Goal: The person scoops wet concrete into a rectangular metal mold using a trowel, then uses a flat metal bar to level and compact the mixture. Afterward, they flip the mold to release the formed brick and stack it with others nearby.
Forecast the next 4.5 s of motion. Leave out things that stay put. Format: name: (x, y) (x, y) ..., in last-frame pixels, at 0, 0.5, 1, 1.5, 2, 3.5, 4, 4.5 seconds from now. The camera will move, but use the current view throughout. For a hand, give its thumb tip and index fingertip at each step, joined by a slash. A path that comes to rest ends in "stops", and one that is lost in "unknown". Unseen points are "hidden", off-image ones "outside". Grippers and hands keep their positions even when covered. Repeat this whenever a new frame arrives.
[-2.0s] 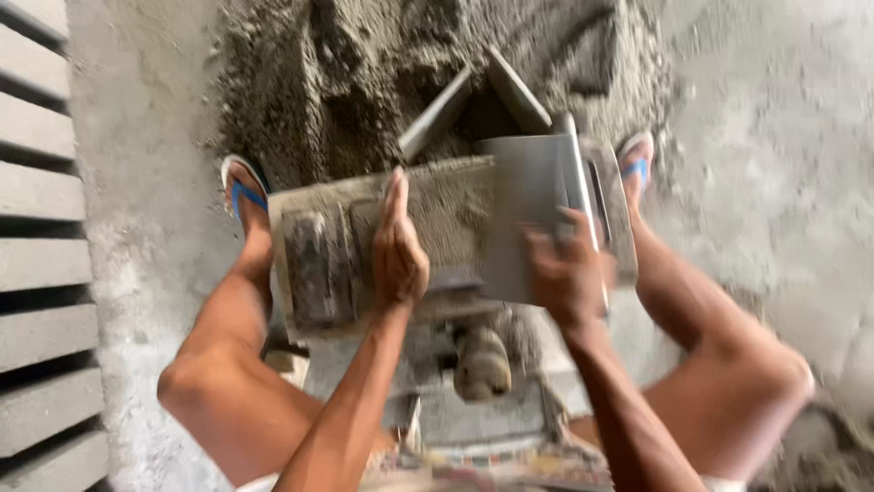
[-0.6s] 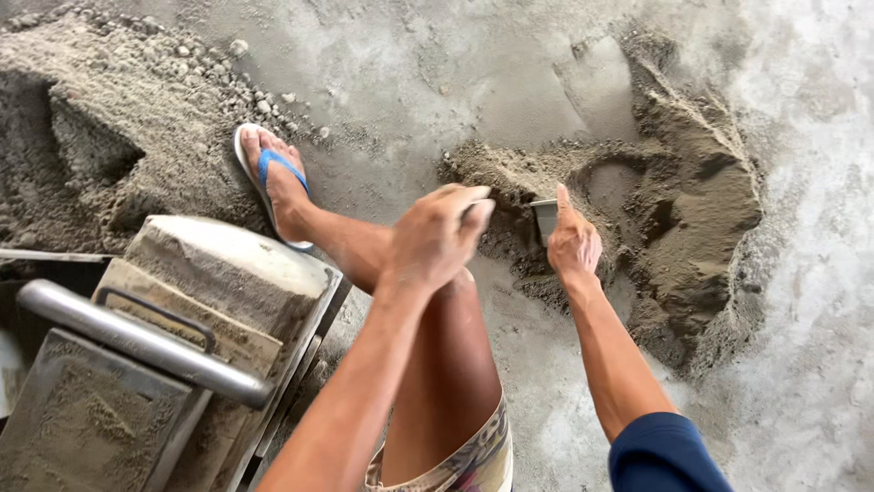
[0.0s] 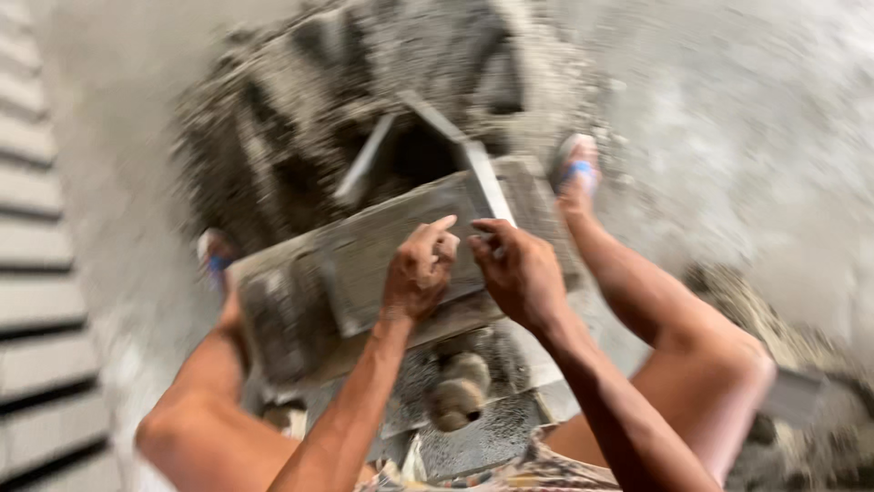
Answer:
long shiny metal bar: (492, 198) (492, 198) (515, 241) (510, 234) (526, 272) (429, 297) (456, 300) (464, 291)
metal press lid with block handle: (280, 321) (283, 305) (372, 266) (427, 247) (425, 247) (412, 252) stops
left hand: (451, 248)/(458, 223) (296, 294)/(261, 313) (378, 281)/(352, 248) (451, 269)/(434, 233) (459, 266)/(436, 220) (404, 311)/(370, 242) stops
right hand: (479, 250)/(479, 234) (363, 279)/(355, 260) (528, 240)/(527, 251) (540, 235)/(539, 242) (543, 252)/(545, 233) (395, 276)/(408, 311) (412, 275)/(427, 301) (422, 272)/(440, 303)

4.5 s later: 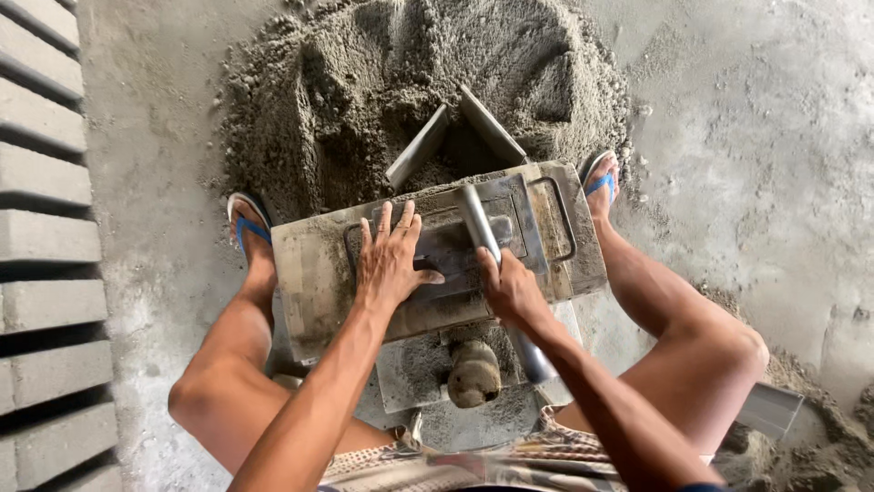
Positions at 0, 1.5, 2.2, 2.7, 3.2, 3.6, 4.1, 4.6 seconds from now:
rectangular metal mold with handles: (451, 250) (459, 249) (476, 274) (465, 290) (502, 402) (482, 371) (471, 347) (471, 347)
long shiny metal bar: (503, 280) (568, 226) stops
metal press lid with block handle: (453, 246) (458, 238) (472, 264) (456, 291) (500, 411) (493, 400) (493, 400) (509, 396)
left hand: (444, 291)/(417, 227) (355, 229)/(356, 250) (362, 306)/(370, 317) (392, 221)/(382, 238) (385, 379)/(390, 400) (414, 370)/(416, 378) (439, 369)/(438, 370) (521, 422)/(503, 381)
right hand: (474, 258)/(483, 288) (583, 252)/(586, 245) (521, 187)/(512, 187) (578, 291)/(570, 294) (609, 336)/(599, 361) (562, 335)/(560, 346) (579, 374)/(571, 347) (561, 421)/(569, 377)

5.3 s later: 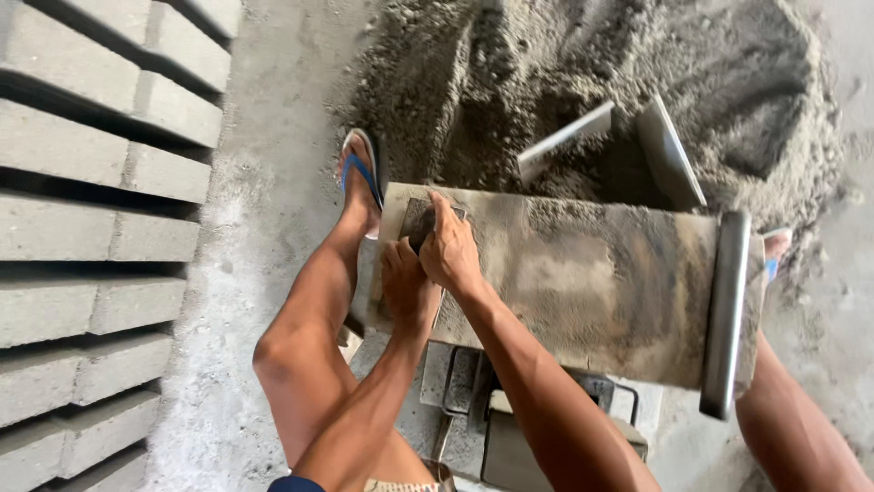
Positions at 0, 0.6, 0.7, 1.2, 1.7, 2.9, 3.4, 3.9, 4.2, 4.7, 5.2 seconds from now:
metal press lid with block handle: (429, 239) (401, 254) stops
fresh gray concrete brick: (546, 448) (546, 448) (555, 441) (567, 404) hidden hidden outside outside outside outside outside
left hand: (437, 268)/(411, 255) (451, 359)/(476, 381) (454, 370)/(479, 384) (462, 332)/(494, 348) unknown
right hand: (438, 244)/(431, 202) (698, 420)/(671, 406) (678, 444)/(647, 426) (666, 386)/(628, 398) unknown

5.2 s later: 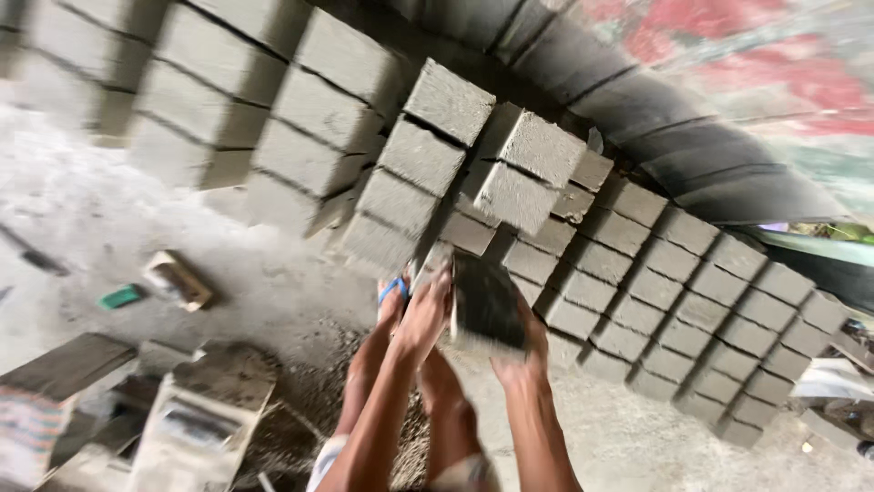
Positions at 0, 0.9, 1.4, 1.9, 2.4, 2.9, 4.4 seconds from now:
rectangular metal mold with handles: (82, 490) (82, 490) (82, 490) (82, 490) (82, 490) (82, 490) (150, 402)
black rectangular base plate: (488, 303) outside outside outside outside outside outside
left hand: (451, 286)/(458, 275) outside outside outside outside/(156, 489) outside (177, 382)/(187, 368)
right hand: (512, 308)/(504, 300) outside outside outside outside outside (131, 446)/(140, 446)

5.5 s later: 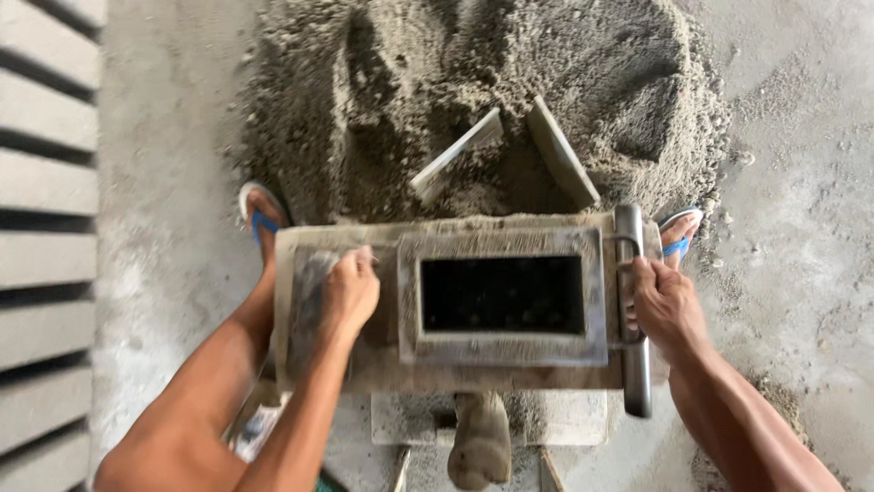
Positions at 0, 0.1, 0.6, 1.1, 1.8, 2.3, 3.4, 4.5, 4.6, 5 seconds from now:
flat metal scraper with pale edge: (456, 153) (456, 153) (431, 19) (395, 2) (421, 121) (423, 135) (467, 186) (425, 128) (423, 131) (406, 133)
flat gray metal scraper: (563, 153) (563, 153) (593, 19) outside (532, 106) (532, 135) (614, 181) (474, 188) (484, 177) (486, 190)
left hand: (364, 250)/(370, 256) (381, 205)/(378, 212) (421, 51)/(414, 59) (394, 26)/(390, 36) (412, 154)/(411, 166) (424, 161)/(423, 174) (448, 212)/(441, 210) (416, 163)/(415, 155) (413, 160)/(413, 152) (394, 160)/(395, 161)
right hand: (636, 265)/(626, 291) (635, 231)/(632, 232) (602, 42)/(609, 33) outside (542, 119)/(544, 129) (531, 148)/(527, 165) (635, 215)/(618, 245) (498, 195)/(497, 194) (510, 180)/(511, 182) (501, 184)/(499, 186)

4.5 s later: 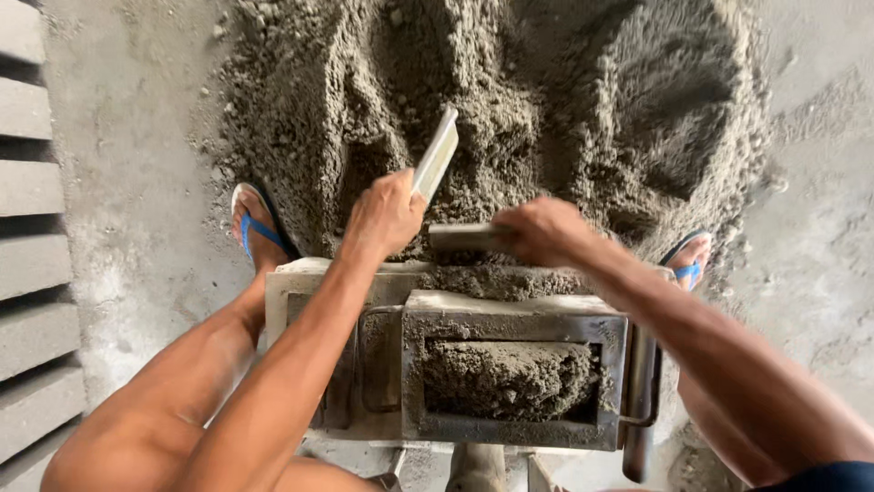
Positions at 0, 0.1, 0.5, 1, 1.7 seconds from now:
flat metal scraper with pale edge: (432, 167) (429, 171) (411, 183) (425, 291) (453, 379)
flat gray metal scraper: (485, 242) (498, 239) (499, 250) (508, 346) (601, 417)
left hand: (421, 211)/(419, 193) (417, 210)/(417, 190) (396, 218)/(397, 210) (408, 366)/(405, 328) (451, 466)/(441, 416)
right hand: (511, 257)/(510, 254) (527, 250)/(529, 250) (517, 251)/(514, 246) (559, 368)/(525, 347) outside/(616, 429)

